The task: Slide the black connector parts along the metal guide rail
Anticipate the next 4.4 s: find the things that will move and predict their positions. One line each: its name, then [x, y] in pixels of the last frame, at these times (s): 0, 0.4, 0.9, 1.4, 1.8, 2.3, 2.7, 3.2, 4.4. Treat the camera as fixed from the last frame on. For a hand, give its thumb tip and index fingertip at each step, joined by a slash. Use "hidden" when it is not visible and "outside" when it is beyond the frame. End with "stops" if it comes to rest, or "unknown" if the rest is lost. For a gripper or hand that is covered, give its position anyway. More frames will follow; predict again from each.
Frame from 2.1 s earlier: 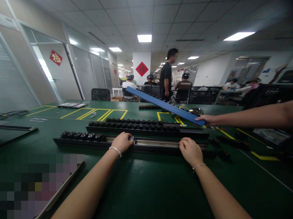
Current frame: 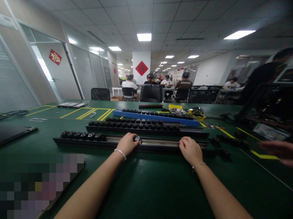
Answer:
black connector block: [137, 139] [139, 139] [142, 140] [144, 140] [147, 141] [149, 141] [150, 141] [152, 140] [161, 141]
left hand: [139, 141]/[137, 136] [140, 142]/[139, 136] [140, 142]/[140, 137] [141, 143]/[142, 137] [143, 144]/[145, 140] [144, 146]/[146, 141] [144, 147]/[147, 141] [146, 150]/[147, 145] [144, 152]/[148, 140]
right hand: [182, 142]/[180, 144] [182, 142]/[179, 144] [182, 142]/[180, 145] [182, 142]/[180, 144] [182, 142]/[179, 145] [180, 142]/[178, 143] [163, 144]/[160, 142] [152, 142]/[153, 139] [159, 141]/[161, 139]

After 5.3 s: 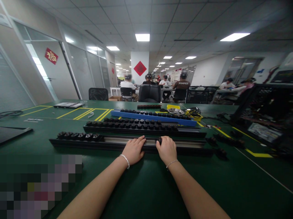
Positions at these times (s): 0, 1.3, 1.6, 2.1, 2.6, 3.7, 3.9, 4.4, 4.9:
black connector block: [160, 141] [167, 142] [168, 142] [172, 142] [174, 142] [178, 143] [178, 142] [181, 142] [184, 142]
right hand: [158, 141]/[160, 140] [164, 141]/[166, 140] [165, 142]/[167, 141] [169, 142]/[171, 142] [172, 142]/[173, 142] [176, 143]/[176, 142] [176, 142]/[177, 142] [179, 142]/[180, 142] [182, 142]/[182, 142]

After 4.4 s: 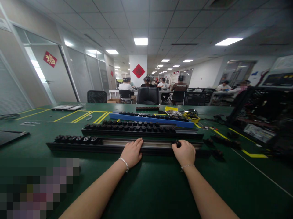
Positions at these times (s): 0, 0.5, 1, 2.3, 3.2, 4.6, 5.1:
black connector block: [179, 144] [182, 144] [184, 144] [193, 145] [199, 145] [206, 146] [209, 146]
right hand: [176, 144]/[177, 144] [179, 144]/[180, 144] [181, 144]/[182, 143] [190, 145]/[192, 143] [196, 145]/[198, 143] [203, 145]/[205, 143] [206, 145]/[208, 144]

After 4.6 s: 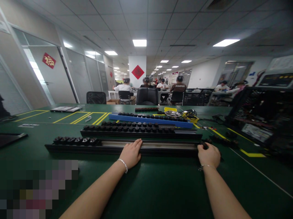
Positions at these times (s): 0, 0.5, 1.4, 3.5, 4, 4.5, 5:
black connector block: [205, 146] [208, 146] [221, 149] hidden hidden hidden hidden
black connector block: [98, 142] [98, 142] [98, 142] [97, 141] [103, 144] [104, 144] [107, 144]
left hand: [139, 154]/[143, 142] [139, 154]/[143, 141] [142, 153]/[143, 141] [102, 142]/[99, 140] [110, 142]/[103, 145] [110, 143]/[104, 146] [113, 142]/[107, 146]
right hand: [201, 145]/[204, 143] [205, 145]/[206, 144] [215, 148]/[217, 149] [176, 150]/[178, 152] stops

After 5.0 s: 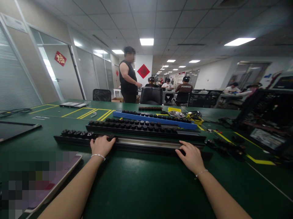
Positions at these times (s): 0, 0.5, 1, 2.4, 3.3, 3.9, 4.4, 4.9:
black connector block: [109, 139] [111, 139] [114, 140] [118, 140] [122, 140] [124, 140] [128, 140] [131, 140]
left hand: [115, 138]/[109, 141] [116, 138]/[111, 141] [120, 138]/[114, 141] [124, 139]/[118, 141] [127, 140]/[122, 142] [127, 140]/[123, 141] [128, 142]/[126, 141] [128, 143]/[128, 141]

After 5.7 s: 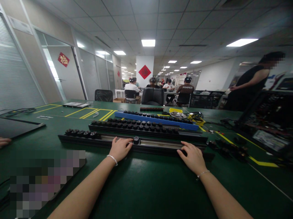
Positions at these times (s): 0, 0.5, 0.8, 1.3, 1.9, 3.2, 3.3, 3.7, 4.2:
black connector block: [136, 141] [138, 141] [139, 140] [140, 141] [141, 141] [145, 141] [146, 141] stops
left hand: [132, 143]/[133, 141] [134, 144]/[135, 141] [134, 146]/[135, 141] [136, 147]/[136, 141] [137, 150]/[138, 141] [141, 153]/[143, 142] [142, 153]/[143, 142] [145, 150]/[144, 143] [145, 150]/[146, 143]

